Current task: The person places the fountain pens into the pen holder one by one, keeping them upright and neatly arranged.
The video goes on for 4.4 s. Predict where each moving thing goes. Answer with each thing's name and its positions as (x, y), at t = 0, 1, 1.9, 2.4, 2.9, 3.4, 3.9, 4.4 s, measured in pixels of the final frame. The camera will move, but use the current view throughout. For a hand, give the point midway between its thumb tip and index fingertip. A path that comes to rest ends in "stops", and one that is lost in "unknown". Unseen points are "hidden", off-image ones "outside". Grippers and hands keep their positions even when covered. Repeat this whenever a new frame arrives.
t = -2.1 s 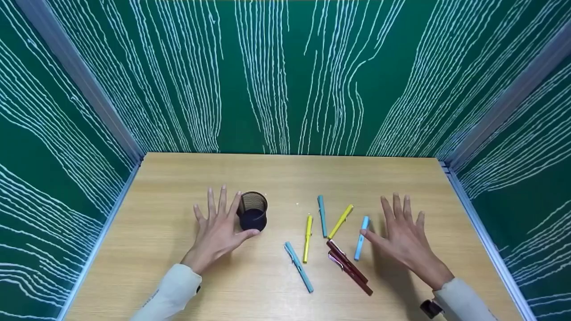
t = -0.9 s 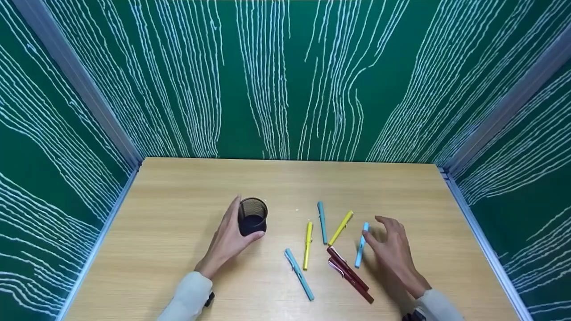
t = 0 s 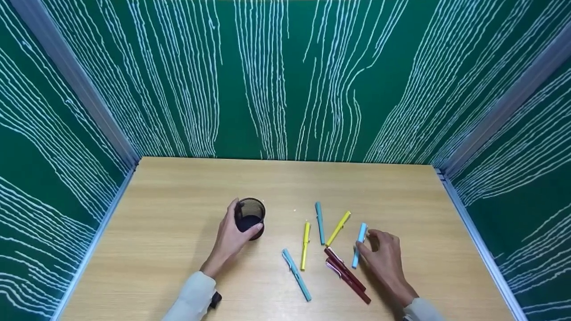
light blue fountain pen: (360, 245) (361, 244) (363, 240) (368, 235) (362, 230) (352, 226) (339, 223) (330, 220)
right hand: (375, 235) (369, 235) (371, 237) (374, 231) (371, 227) (360, 224) (348, 220) (339, 218)

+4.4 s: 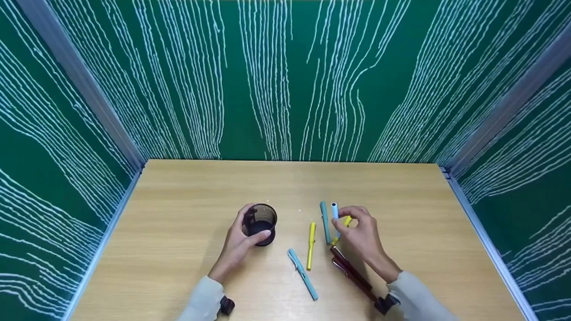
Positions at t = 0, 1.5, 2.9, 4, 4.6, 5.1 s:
light blue fountain pen: (335, 219) (305, 208) (276, 205) (267, 215) (262, 220) (259, 220)
right hand: (344, 217) (314, 205) (286, 202) (278, 211) (274, 216) (272, 216)

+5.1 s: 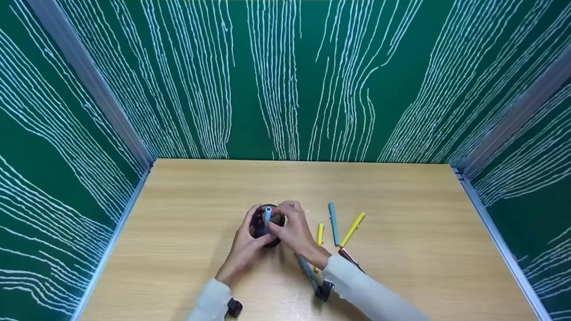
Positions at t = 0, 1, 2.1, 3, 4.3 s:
dark red fountain pen: (355, 264) (355, 264) (355, 264) (355, 264) (369, 279)
right hand: (280, 217) (289, 213) (336, 218) (357, 245) (369, 260)

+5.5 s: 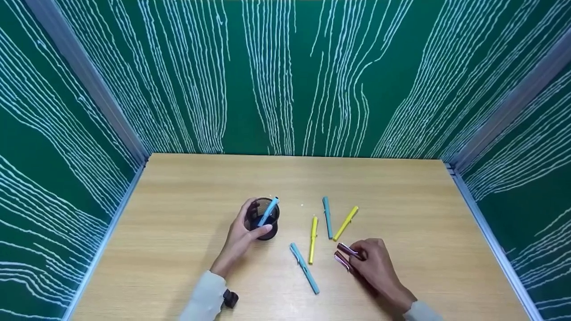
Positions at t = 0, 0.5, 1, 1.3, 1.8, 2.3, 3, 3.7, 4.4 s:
dark red fountain pen: (360, 257) (362, 246) (363, 230) (358, 224) (339, 213) (316, 204) (298, 199) (289, 196) (277, 197)
right hand: (361, 253) (366, 242) (370, 227) (365, 218) (347, 206) (326, 197) (308, 192) (300, 190) (288, 191)

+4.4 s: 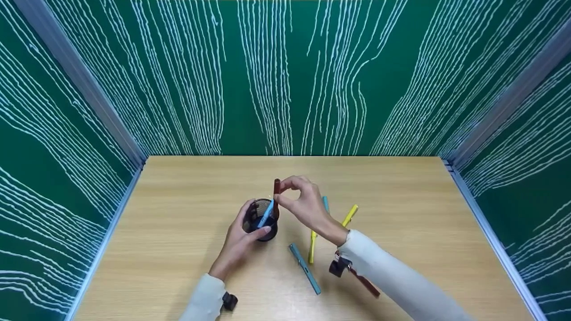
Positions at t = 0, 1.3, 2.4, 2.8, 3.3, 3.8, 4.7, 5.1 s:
dark red fountain pen: (277, 198) (268, 212) stops
right hand: (287, 191) (279, 208) (318, 211) (328, 222) (338, 237) (348, 248) (357, 258) (356, 261)

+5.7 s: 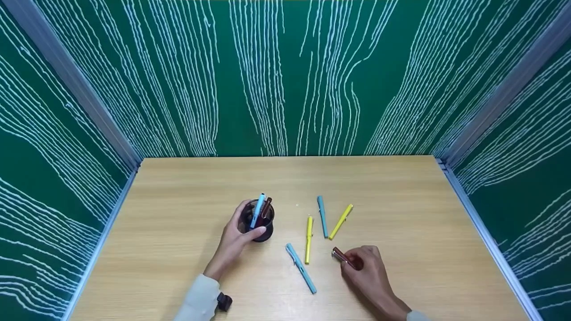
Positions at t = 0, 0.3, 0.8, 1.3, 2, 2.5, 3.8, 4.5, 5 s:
dark red fountain pen: (352, 265) (354, 256) (355, 249) (350, 234) (338, 225) (326, 214) (303, 201) (286, 202) (278, 206)
right hand: (355, 258) (356, 251) (357, 243) (357, 230) (348, 216) (339, 209) (318, 195) (303, 195) (294, 199)

